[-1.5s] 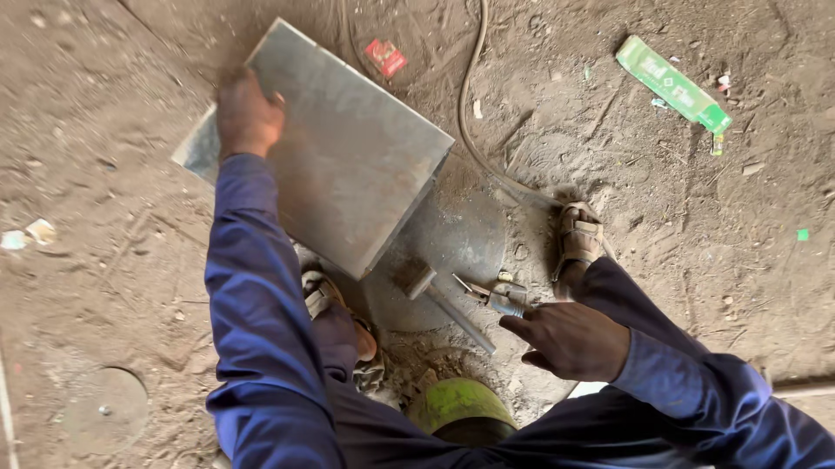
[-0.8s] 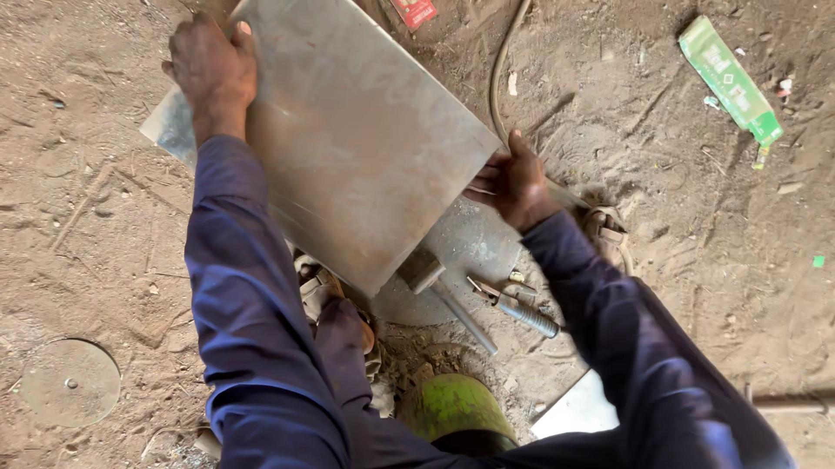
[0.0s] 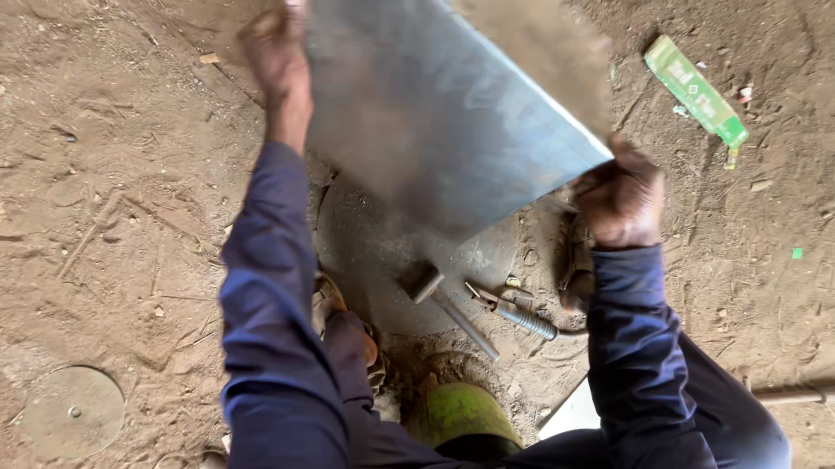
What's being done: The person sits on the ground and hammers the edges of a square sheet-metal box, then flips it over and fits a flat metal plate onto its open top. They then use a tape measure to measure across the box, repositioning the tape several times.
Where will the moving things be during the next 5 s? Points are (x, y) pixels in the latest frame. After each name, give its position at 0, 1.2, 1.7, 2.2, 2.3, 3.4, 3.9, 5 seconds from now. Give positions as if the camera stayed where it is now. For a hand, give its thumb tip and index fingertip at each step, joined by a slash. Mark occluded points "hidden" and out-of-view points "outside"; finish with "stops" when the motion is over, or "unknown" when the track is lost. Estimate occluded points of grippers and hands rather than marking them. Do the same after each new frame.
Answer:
sheet-metal box: (444, 111) (528, 93) (490, 140) (466, 162) (467, 162) (457, 198) stops
welding electrode holder: (517, 314) (517, 314) (517, 314) (517, 314) (517, 314) (539, 339) (524, 324) (545, 336)
left hand: outside/(303, 9) (416, 17)/(389, 7) unknown
right hand: (604, 134)/(595, 129) (592, 145)/(592, 146) (499, 246)/(498, 244) (392, 319)/(380, 294) (385, 330)/(367, 311) (502, 314)/(511, 316) (511, 317)/(521, 318) (543, 331)/(547, 338)

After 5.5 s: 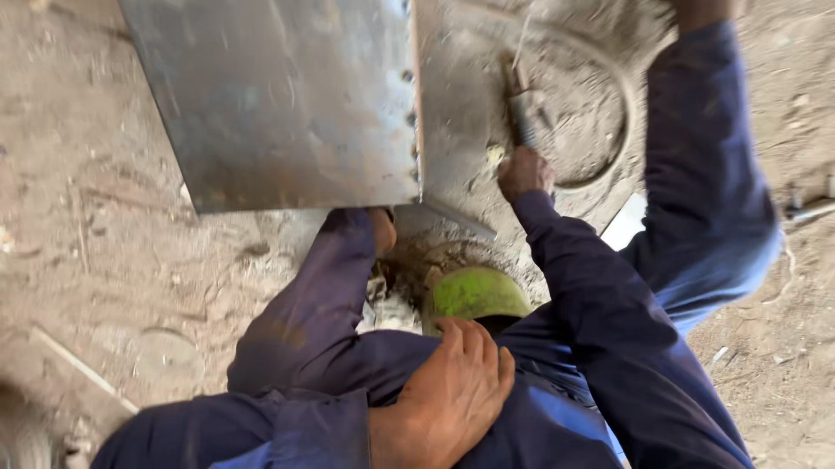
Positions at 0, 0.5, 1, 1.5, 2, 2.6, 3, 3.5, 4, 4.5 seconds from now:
metal-handled hammer: (454, 218) (437, 212) (433, 232) (497, 240) (506, 187) (513, 192) (523, 199) (516, 195) (486, 217) (494, 218)
left hand: (482, 385)/(497, 342) (479, 374)/(496, 328) (473, 369)/(490, 332) (460, 372)/(497, 328) (449, 347)/(475, 290) (446, 332)/(474, 284) (445, 330)/(480, 281) (436, 329)/(470, 274) (427, 328)/(472, 269) (452, 317)/(461, 270)
right hand: (500, 154)/(515, 154) (452, 219)/(457, 210) (418, 256)/(422, 254) (488, 246)/(485, 255) (507, 218)/(505, 221) (529, 199)/(521, 203) (535, 196)/(525, 201) (530, 204)/(521, 197) (512, 270)/(521, 250) (511, 267)/(517, 248)

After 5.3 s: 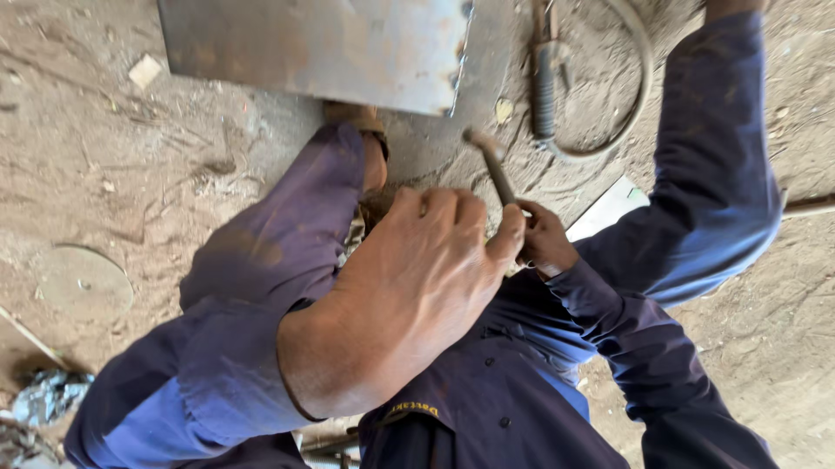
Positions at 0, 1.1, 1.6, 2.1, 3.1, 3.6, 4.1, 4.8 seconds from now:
metal-handled hammer: (496, 172) (540, 53) (508, 109) stops
left hand: (468, 255)/(511, 198) (462, 248)/(489, 181) (447, 242)/(476, 182) (477, 226)/(509, 158) (469, 223)/(497, 159) (472, 224)/(499, 159) (474, 224)/(497, 164) (473, 221)/(501, 156)
right hand: (505, 222)/(503, 211) (512, 118)/(519, 113) (482, 146)/(488, 156) (476, 139)/(474, 154) (476, 142)/(479, 148) (476, 142)/(476, 151) stops

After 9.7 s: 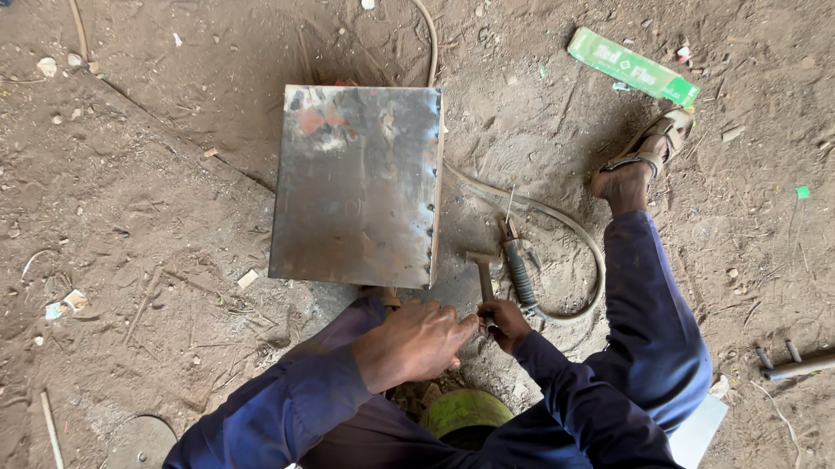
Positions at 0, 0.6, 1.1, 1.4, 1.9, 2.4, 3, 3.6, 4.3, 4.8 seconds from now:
metal-handled hammer: (485, 283) (486, 284) (485, 284) (484, 285) (484, 296) (484, 297) (487, 297) (516, 275) (483, 302) (494, 307)
left hand: (450, 364)/(472, 318) (450, 362)/(471, 317) (449, 364)/(468, 317) (450, 367)/(468, 318) (448, 372)/(468, 323) (452, 282)/(444, 248) (422, 264)/(410, 249) (381, 264)/(379, 232) (380, 266)/(385, 226) (385, 270)/(380, 197)
right hand: (475, 303)/(473, 308) (474, 296)/(472, 301) (473, 299)/(472, 304) (468, 305)/(467, 311) (465, 332)/(472, 342) (467, 334)/(477, 340) (477, 319)/(487, 314) (494, 316)/(497, 315) (483, 323)/(488, 320) (481, 312)/(485, 322)

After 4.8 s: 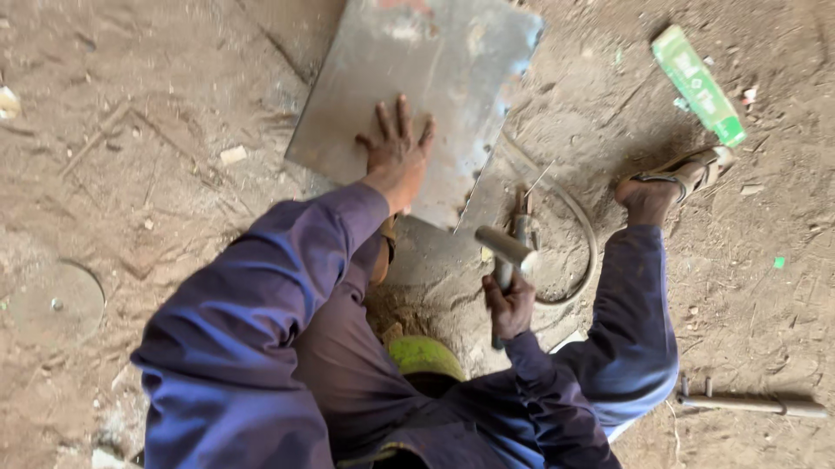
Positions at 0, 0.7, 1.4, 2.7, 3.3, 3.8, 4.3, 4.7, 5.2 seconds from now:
metal-handled hammer: (504, 270) (501, 281) (457, 265) (467, 273) (465, 272) (463, 279) (458, 292) stops
left hand: (405, 196)/(429, 115) (410, 163)/(429, 118) (393, 211)/(425, 121) (405, 200)/(427, 111) stops
right hand: (489, 271)/(488, 281) (483, 271)/(486, 290) (447, 276)/(447, 272) (463, 310)/(456, 290) (462, 315)/(460, 309) (460, 321)/(454, 306) (458, 332)/(451, 318) (456, 328)/(449, 309) (440, 309)/(440, 291)

